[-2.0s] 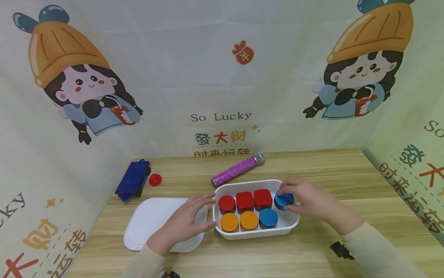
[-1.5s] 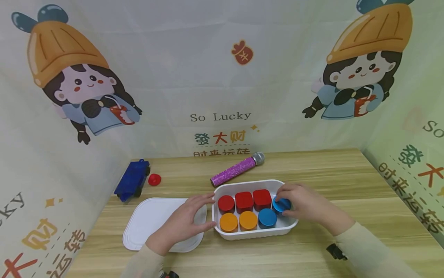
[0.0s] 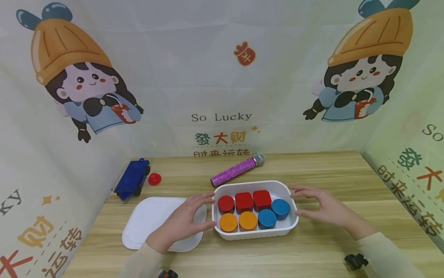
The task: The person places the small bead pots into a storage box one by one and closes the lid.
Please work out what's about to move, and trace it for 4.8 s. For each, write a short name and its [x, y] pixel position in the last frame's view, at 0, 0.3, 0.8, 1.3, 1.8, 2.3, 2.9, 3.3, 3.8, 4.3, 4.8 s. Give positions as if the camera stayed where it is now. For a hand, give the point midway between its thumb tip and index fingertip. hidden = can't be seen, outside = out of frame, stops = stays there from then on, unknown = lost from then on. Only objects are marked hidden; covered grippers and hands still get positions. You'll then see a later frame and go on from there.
white storage box lid: [164, 224] [164, 224] [164, 224] [164, 224] [164, 224] [165, 224] [164, 223] [163, 221] [159, 214] [158, 201] [189, 194]
left hand: [212, 206] [211, 206] [176, 203] [137, 204] [135, 211] [134, 213] [134, 207] [133, 201] [127, 198] [125, 189] [153, 184]

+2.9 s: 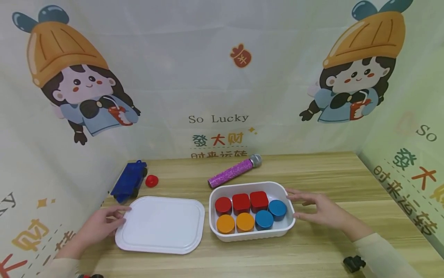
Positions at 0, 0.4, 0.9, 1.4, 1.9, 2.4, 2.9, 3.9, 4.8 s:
white storage box lid: [161, 225] [160, 223] [156, 216] [155, 202] [186, 196] [221, 199] [234, 202] [239, 203] [246, 193]
left hand: [131, 209] [130, 203] [124, 200] [122, 191] [150, 186] [178, 188] [190, 189] [188, 193] [197, 192]
right hand: [278, 201] [279, 201] [278, 201] [279, 201] [278, 201] [277, 201] [274, 195] [277, 197] [282, 186]

